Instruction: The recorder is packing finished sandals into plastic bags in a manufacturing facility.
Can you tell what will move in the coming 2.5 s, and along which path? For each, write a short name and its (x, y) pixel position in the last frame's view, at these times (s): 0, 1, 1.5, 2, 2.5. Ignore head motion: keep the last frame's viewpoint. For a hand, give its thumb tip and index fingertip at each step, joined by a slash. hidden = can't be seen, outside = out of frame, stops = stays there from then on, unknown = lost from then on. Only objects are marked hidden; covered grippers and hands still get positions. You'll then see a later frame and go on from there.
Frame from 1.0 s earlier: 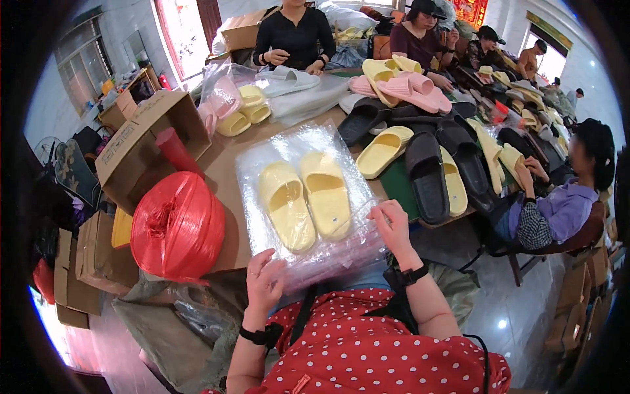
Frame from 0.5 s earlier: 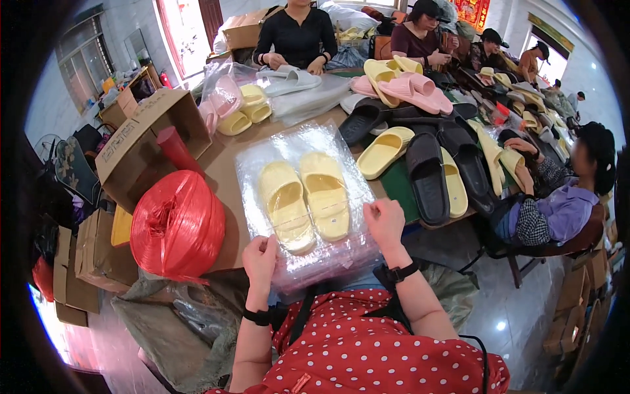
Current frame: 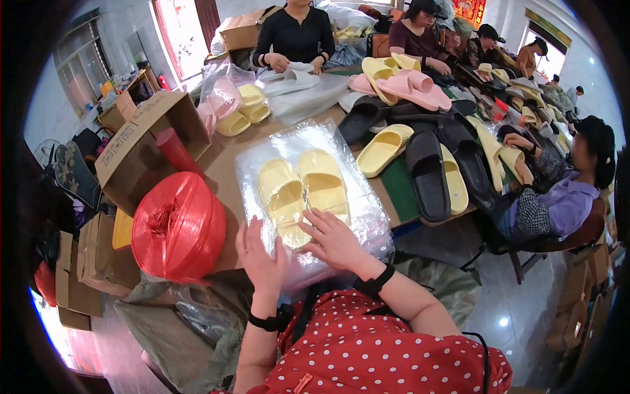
pair of yellow sandals in a clear plastic bag: (304, 197) (304, 197) (304, 189) (290, 169) (276, 182)
left hand: (274, 239)/(260, 220) (299, 238)/(265, 221) (304, 235)/(275, 207) (282, 254)/(260, 221) (283, 257)/(278, 236)
right hand: (307, 247)/(303, 223) (332, 220)/(346, 200) (336, 221)/(347, 198) (338, 223)/(353, 195) (321, 240)/(334, 217)

